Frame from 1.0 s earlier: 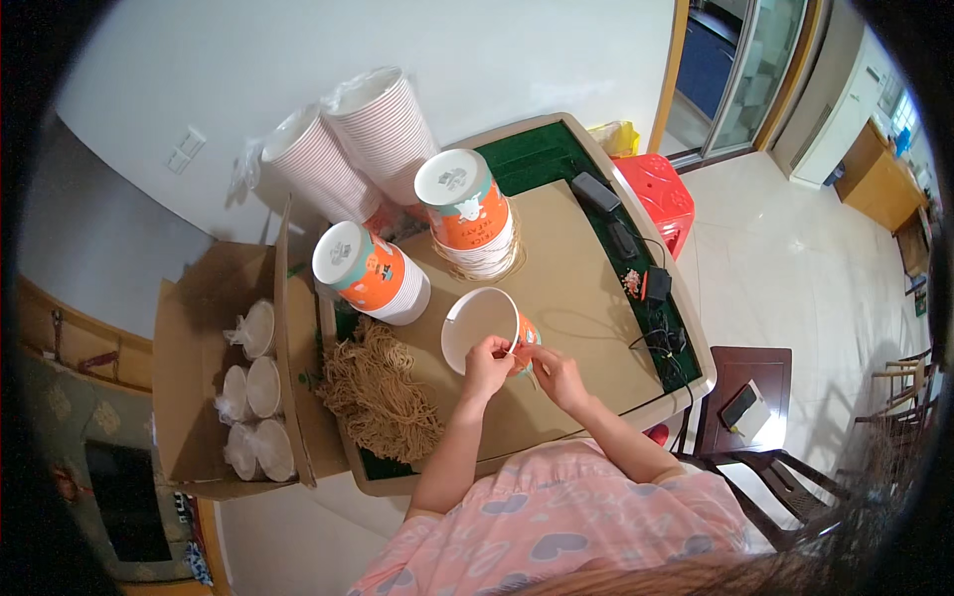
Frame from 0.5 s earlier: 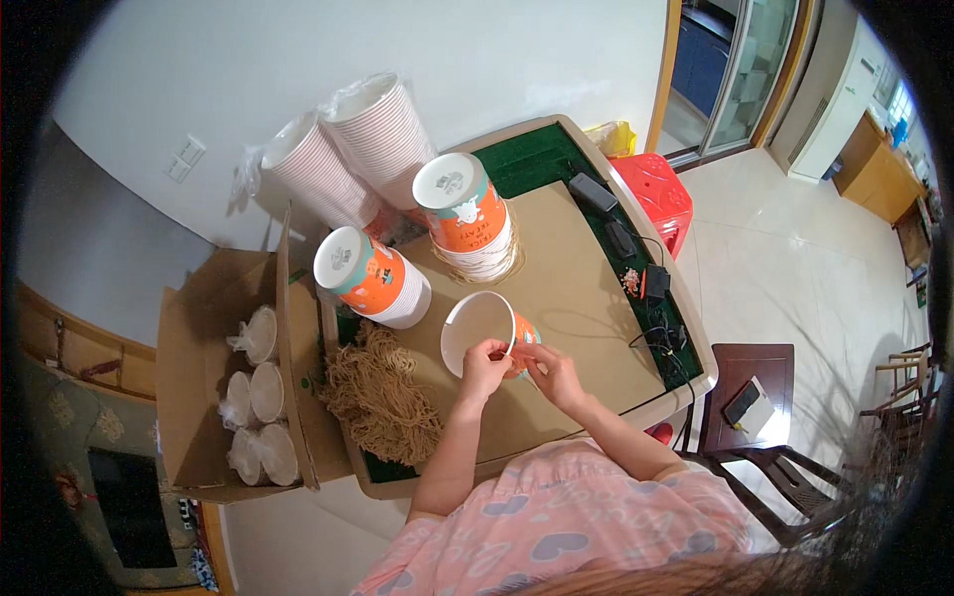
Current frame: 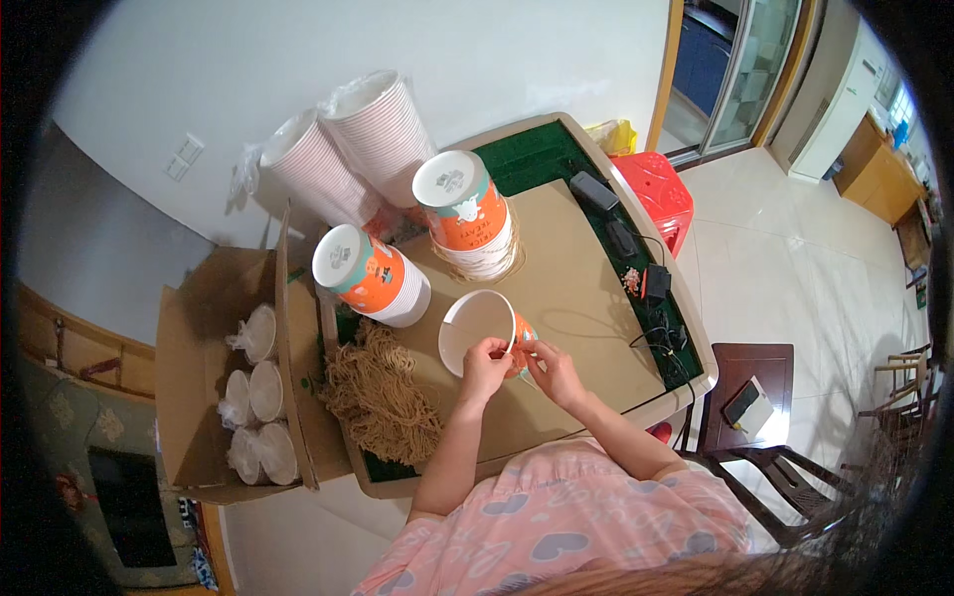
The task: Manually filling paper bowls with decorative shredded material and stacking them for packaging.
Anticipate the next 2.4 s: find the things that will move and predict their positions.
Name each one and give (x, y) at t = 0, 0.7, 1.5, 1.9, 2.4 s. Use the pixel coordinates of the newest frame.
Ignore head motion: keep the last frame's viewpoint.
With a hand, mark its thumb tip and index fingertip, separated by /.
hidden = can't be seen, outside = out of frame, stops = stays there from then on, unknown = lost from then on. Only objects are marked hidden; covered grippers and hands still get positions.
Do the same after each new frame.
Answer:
orange printed paper bucket: (483, 331) (484, 335) (475, 336) (462, 355) (467, 356)
short piece of tan twine: (523, 362) (517, 374) hidden hidden (512, 386)
left hand: (509, 355)/(507, 347) (503, 354)/(500, 349) (497, 360)/(494, 354) (495, 386)/(494, 381) (497, 389)/(496, 377)
right hand: (529, 360)/(522, 351) (523, 382)/(526, 371) (530, 373)/(527, 375) (592, 327)/(590, 322) (521, 385)/(519, 390)

